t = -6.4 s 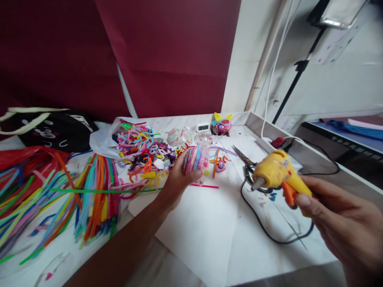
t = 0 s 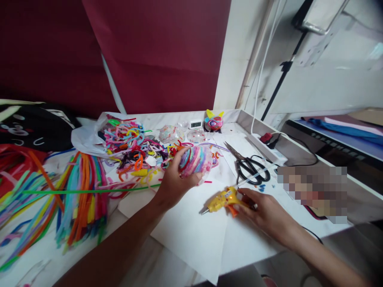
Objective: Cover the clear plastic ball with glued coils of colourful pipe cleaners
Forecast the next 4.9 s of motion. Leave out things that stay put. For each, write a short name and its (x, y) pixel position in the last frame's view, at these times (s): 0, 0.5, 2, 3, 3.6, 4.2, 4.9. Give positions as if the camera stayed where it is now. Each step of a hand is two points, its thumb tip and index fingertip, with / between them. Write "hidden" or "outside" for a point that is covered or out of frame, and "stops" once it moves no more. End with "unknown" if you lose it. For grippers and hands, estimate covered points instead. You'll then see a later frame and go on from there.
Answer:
plastic ball wrapped in colourful pipe cleaners: (196, 161) (199, 165) (208, 159) (210, 159) (199, 171) (198, 173) (197, 173)
yellow hot glue gun: (226, 199) (245, 199) stops
left hand: (201, 172)/(189, 148) (205, 177)/(191, 149) (182, 160)/(180, 154) (184, 162)/(184, 156) (198, 173)/(190, 152) (194, 172)/(187, 151) (195, 172)/(187, 154)
right hand: (235, 204)/(234, 194) (206, 176)/(207, 179) (222, 164)/(226, 169) (223, 167)/(227, 171) (206, 185)/(211, 190) (207, 193)/(217, 196) (206, 195)/(214, 199)

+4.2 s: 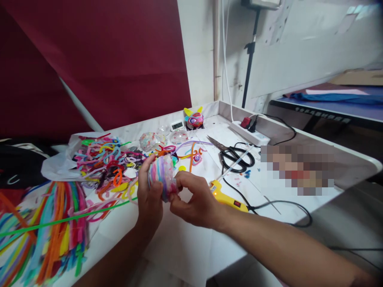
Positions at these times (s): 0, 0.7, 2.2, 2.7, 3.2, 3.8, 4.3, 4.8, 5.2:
plastic ball wrapped in colourful pipe cleaners: (163, 178) (161, 178) (161, 177) (162, 180) (163, 178) (162, 179) (168, 161) (172, 156) (165, 157)
right hand: (175, 196)/(183, 198) (174, 199)/(180, 202) (171, 200)/(179, 201) (170, 205)/(177, 204) (169, 205)/(178, 202) (168, 205)/(176, 204) (177, 179)/(180, 182) (180, 172)/(180, 172) (183, 165)/(176, 169)

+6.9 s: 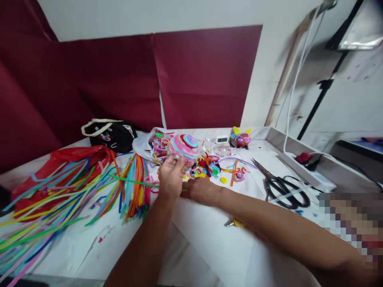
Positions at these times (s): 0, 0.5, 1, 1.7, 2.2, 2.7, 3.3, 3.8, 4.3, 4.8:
plastic ball wrapped in colourful pipe cleaners: (184, 148) (182, 148) (180, 149) (200, 156) (211, 159) (213, 161) (223, 169) (226, 173) (227, 170) (219, 169)
light pink pipe cleaner: hidden hidden hidden (241, 139) (245, 158) (250, 139) (253, 188) (236, 181) (233, 183) (231, 181)
left hand: (187, 156)/(183, 156) (188, 158)/(184, 159) (187, 157)/(182, 160) (204, 164)/(200, 161) (212, 168)/(210, 165) (215, 171)/(212, 167) (222, 175)/(218, 167) (225, 178)/(211, 164) (232, 183)/(226, 181) (223, 178)/(219, 179)
right hand: (187, 194)/(184, 197) (185, 199)/(188, 201) (190, 198)/(191, 202) (267, 130)/(275, 132) (249, 153)/(258, 155) (247, 141)/(259, 141) (246, 174)/(248, 174) (235, 182)/(238, 179) (236, 184)/(235, 183) (239, 184)/(233, 179)

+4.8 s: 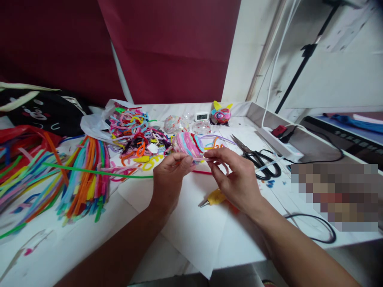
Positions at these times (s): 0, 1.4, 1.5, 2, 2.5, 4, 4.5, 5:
plastic ball wrapped in colourful pipe cleaners: (189, 147) (173, 140) (173, 139) (166, 139) (166, 139) (173, 141) (178, 140) (188, 147)
light pink pipe cleaner: (202, 160) (204, 153) (204, 155) (202, 158) (206, 160) (204, 159) (210, 170) (221, 193)
left hand: (193, 157)/(190, 159) (174, 145)/(171, 150) (173, 145)/(171, 150) (168, 143)/(165, 148) (169, 144)/(166, 149) (175, 147)/(172, 152) (181, 150)/(177, 154) (185, 151)/(184, 157)
right hand: (212, 163)/(204, 157) (217, 162)/(219, 151) (215, 168)/(216, 154) (217, 164)/(215, 164) (216, 163)/(216, 169) (207, 165)/(207, 175) (204, 163)/(199, 162) (207, 159)/(209, 165)

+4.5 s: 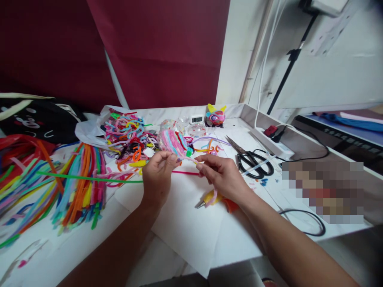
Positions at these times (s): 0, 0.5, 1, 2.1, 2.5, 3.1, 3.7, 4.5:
plastic ball wrapped in colourful pipe cleaners: (173, 144) (182, 151) (182, 152) (184, 153) (184, 150) (187, 149) (187, 151) (181, 154)
light pink pipe cleaner: (205, 171) (215, 193) (216, 181) (210, 177) (200, 182) (213, 163) (217, 166) (206, 168)
left hand: (176, 154)/(172, 157) (179, 155)/(179, 160) (177, 156)/(167, 158) (174, 156)/(175, 152) (174, 154)/(172, 151) (184, 158)/(180, 155) (191, 166)/(189, 154) (191, 165)/(186, 157)
right hand: (198, 165)/(194, 165) (201, 162)/(203, 167) (207, 154)/(209, 159) (204, 156)/(209, 158) (198, 160)/(207, 162) (204, 154)/(210, 158) (205, 155)/(209, 155) (199, 161)/(205, 161)

